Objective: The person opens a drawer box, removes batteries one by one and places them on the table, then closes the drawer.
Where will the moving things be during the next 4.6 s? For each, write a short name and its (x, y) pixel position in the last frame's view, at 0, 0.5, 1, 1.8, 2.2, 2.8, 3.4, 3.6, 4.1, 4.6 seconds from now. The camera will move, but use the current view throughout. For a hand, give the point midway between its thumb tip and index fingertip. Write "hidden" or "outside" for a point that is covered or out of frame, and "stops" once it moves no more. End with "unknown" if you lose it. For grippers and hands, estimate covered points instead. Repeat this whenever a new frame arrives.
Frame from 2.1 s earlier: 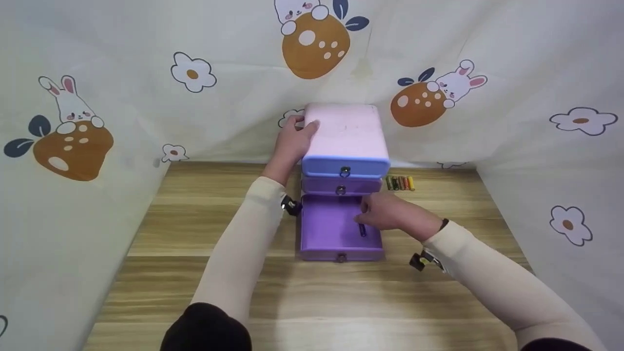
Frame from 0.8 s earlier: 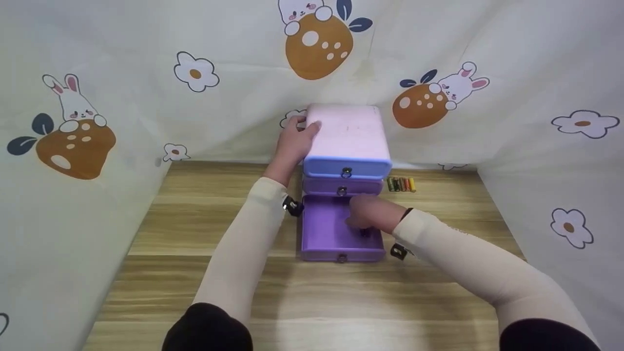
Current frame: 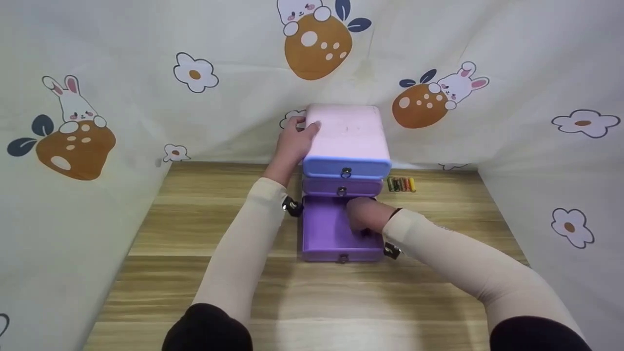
black battery: hidden hidden hidden hidden (349, 212) (353, 211) (362, 210) (367, 208) (381, 201) (392, 197)

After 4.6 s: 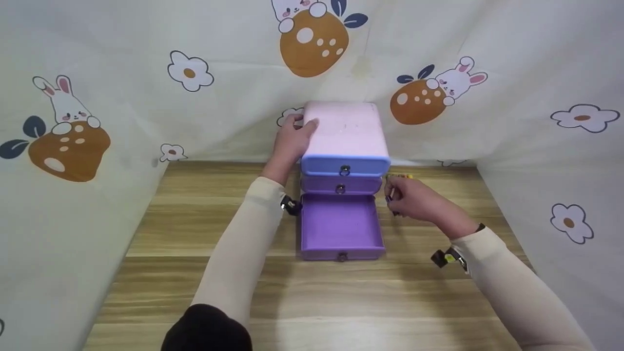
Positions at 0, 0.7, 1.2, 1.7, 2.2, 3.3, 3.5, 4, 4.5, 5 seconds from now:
black battery: (391, 194) (411, 182) (420, 175) (421, 171) (423, 169) (420, 171) (421, 172) (419, 173) (416, 180) (416, 181)
right hand: (386, 204) (402, 193) (410, 184) (411, 179) (413, 176) (412, 178) (413, 179) (410, 180) (412, 179) (419, 178)

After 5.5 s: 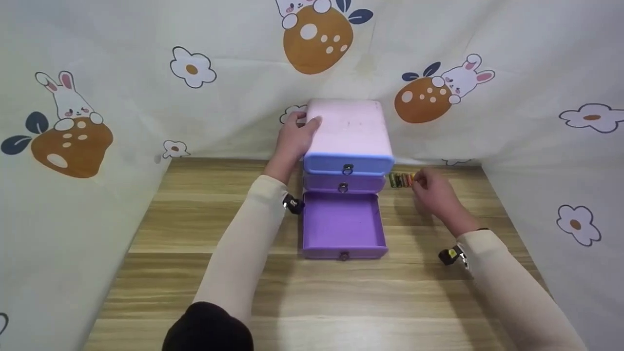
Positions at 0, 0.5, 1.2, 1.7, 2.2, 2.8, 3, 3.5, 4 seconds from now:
right hand: (410, 186) (390, 208) (353, 259) (342, 274) (342, 272) (346, 265) (345, 266) (344, 268) (341, 270)

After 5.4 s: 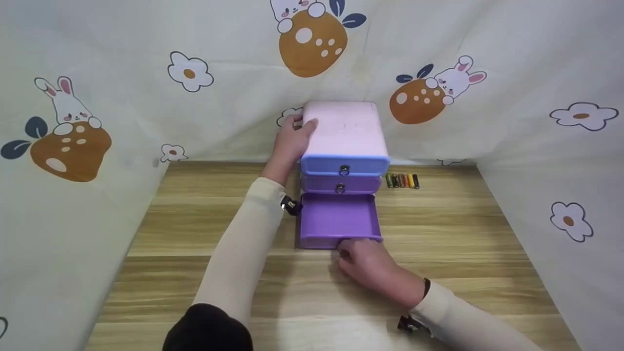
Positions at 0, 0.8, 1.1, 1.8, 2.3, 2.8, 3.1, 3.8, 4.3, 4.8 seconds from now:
purple plastic drawer: (339, 220) (340, 216) (341, 214) (339, 211) (339, 210) (338, 208) stops
right hand: (338, 261) (336, 254) (336, 252) (336, 247) (334, 243) (332, 236) (331, 233) (329, 230) stops

